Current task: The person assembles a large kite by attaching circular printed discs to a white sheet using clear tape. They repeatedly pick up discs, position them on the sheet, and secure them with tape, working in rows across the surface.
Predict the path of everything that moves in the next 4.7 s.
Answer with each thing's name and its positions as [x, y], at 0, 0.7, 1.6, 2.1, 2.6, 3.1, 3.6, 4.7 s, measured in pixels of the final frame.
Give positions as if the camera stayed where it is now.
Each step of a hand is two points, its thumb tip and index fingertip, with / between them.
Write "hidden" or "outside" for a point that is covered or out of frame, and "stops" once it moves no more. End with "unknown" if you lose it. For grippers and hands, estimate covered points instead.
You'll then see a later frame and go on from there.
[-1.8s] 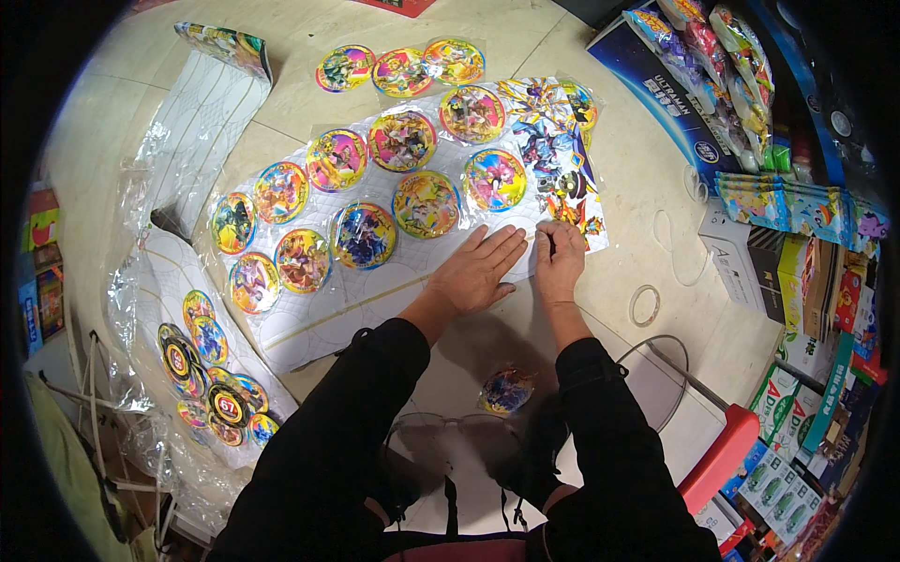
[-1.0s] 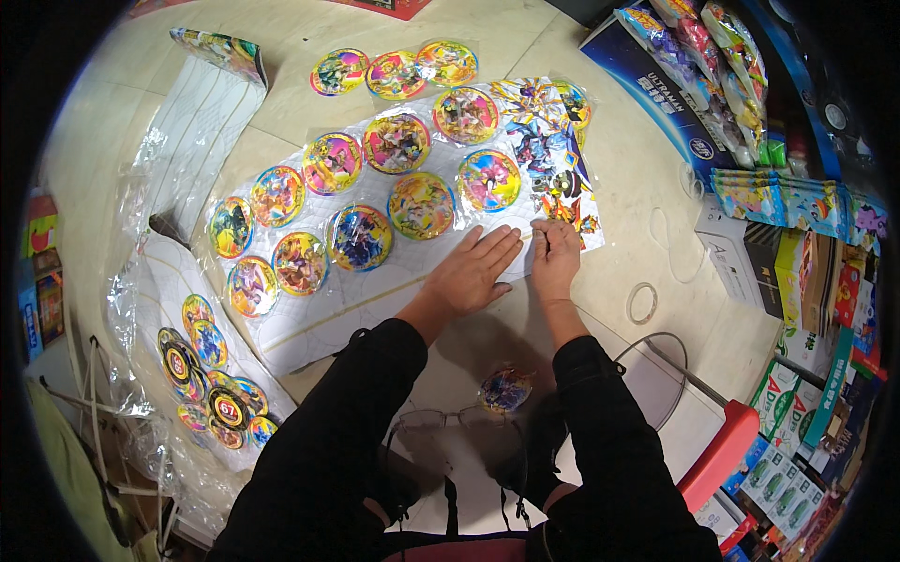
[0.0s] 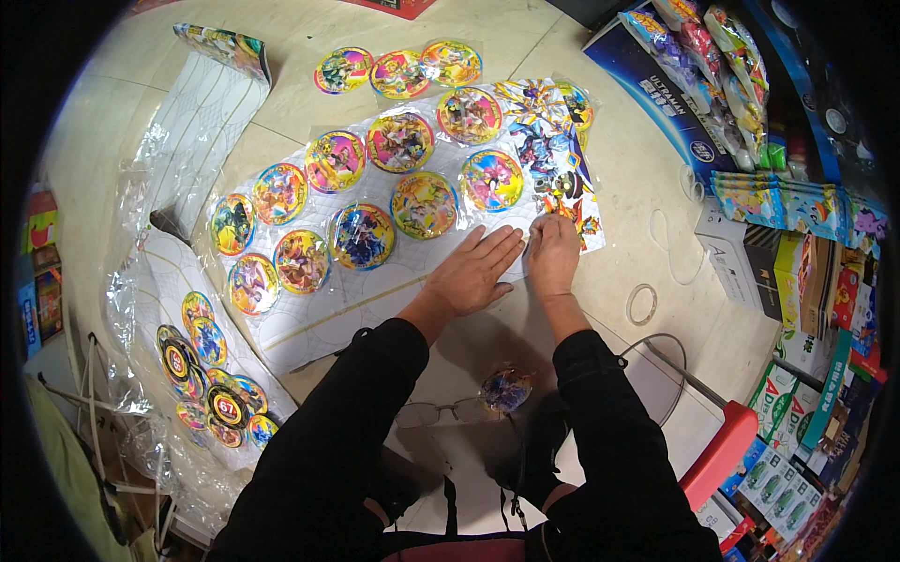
left hand: [509, 286]/[520, 241] [504, 235]/[510, 228] [515, 225]/[522, 219] [519, 225]/[521, 225] [517, 228]/[521, 225] [509, 227]/[513, 225] [519, 226]/[521, 225] [487, 297]/[510, 262]
right hand: [535, 230]/[540, 226] [543, 246]/[555, 226] [550, 252]/[563, 230] [549, 251]/[561, 229] [550, 251]/[561, 230] [550, 250]/[561, 230] [550, 249]/[562, 229] [540, 233]/[545, 227]

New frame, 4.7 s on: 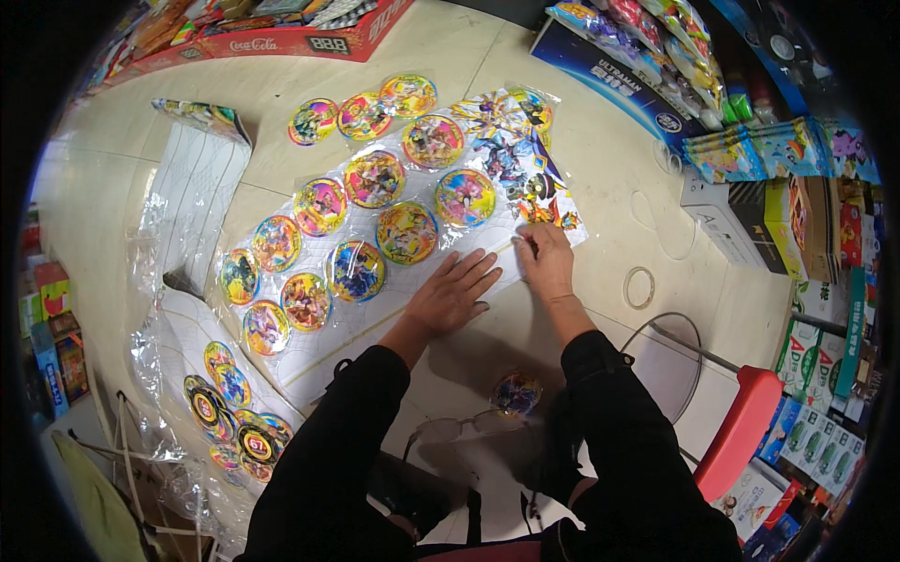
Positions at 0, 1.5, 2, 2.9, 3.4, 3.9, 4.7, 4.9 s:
right hand: [522, 238]/[525, 231] [517, 238]/[518, 233] [523, 237]/[522, 231] [523, 226]/[525, 221] [518, 239]/[519, 229] [513, 241]/[516, 237] [533, 260]/[541, 245] [546, 254]/[552, 242]

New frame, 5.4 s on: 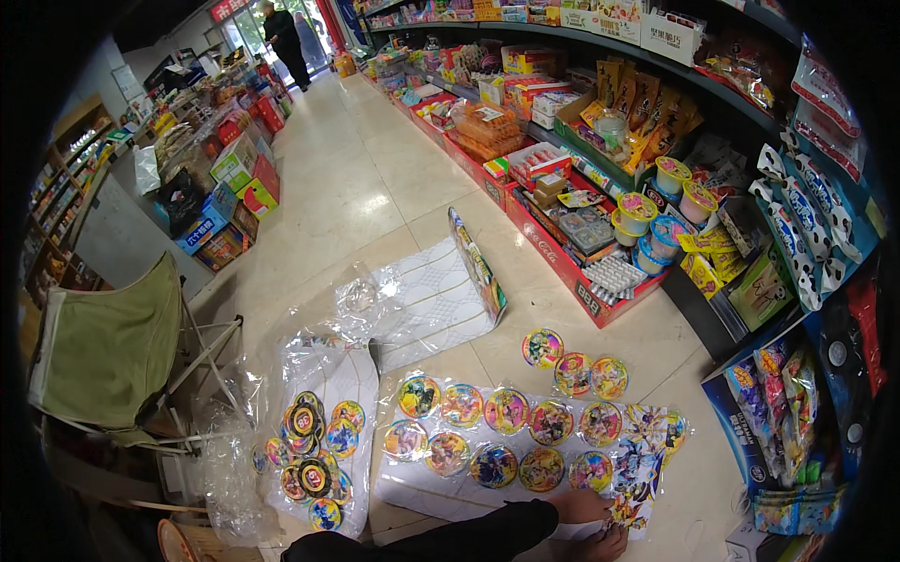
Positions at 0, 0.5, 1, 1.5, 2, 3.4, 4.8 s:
white sheet with two rows of colorful discs: [526, 458] [526, 458] [526, 458] [525, 458] [558, 444] [623, 465] [623, 465]
plastic-wrapped white sheet with one gold disc: [433, 299] [433, 299] [433, 299] [433, 299] [433, 299] [433, 299] [289, 389]
left hand: [597, 516]/[599, 512] [579, 518]/[588, 514] [587, 511]/[594, 508] [431, 515]/[430, 506] [416, 465]/[403, 433] [320, 333]/[322, 324] [233, 439]/[236, 433]
right hand: [608, 528]/[618, 525] [587, 525]/[600, 518] [597, 534]/[613, 524] [605, 529]/[620, 522] [658, 522]/[669, 519] [453, 479]/[452, 459] [451, 471]/[451, 455]

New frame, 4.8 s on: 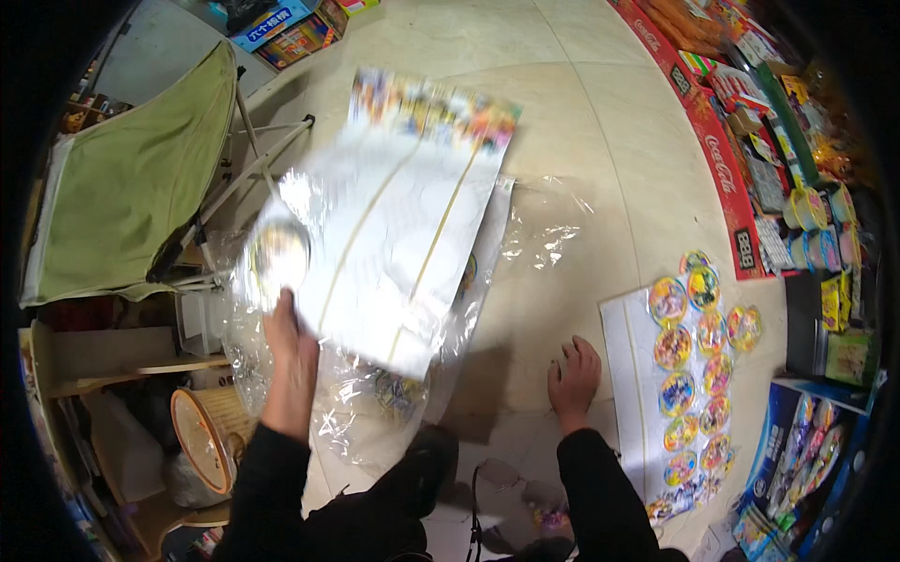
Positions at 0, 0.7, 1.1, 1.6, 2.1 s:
plastic-wrapped white sheet with one gold disc: [394, 225] [360, 341] [352, 345] stops
left hand: [283, 287]/[286, 277] [310, 414]/[322, 413] [324, 441]/[327, 435] [404, 457]/[412, 464] [374, 475]/[378, 475]
right hand: [554, 362]/[563, 347] [408, 328]/[413, 300] [609, 340]/[605, 315] [585, 482]/[600, 464] [548, 507]/[556, 500]

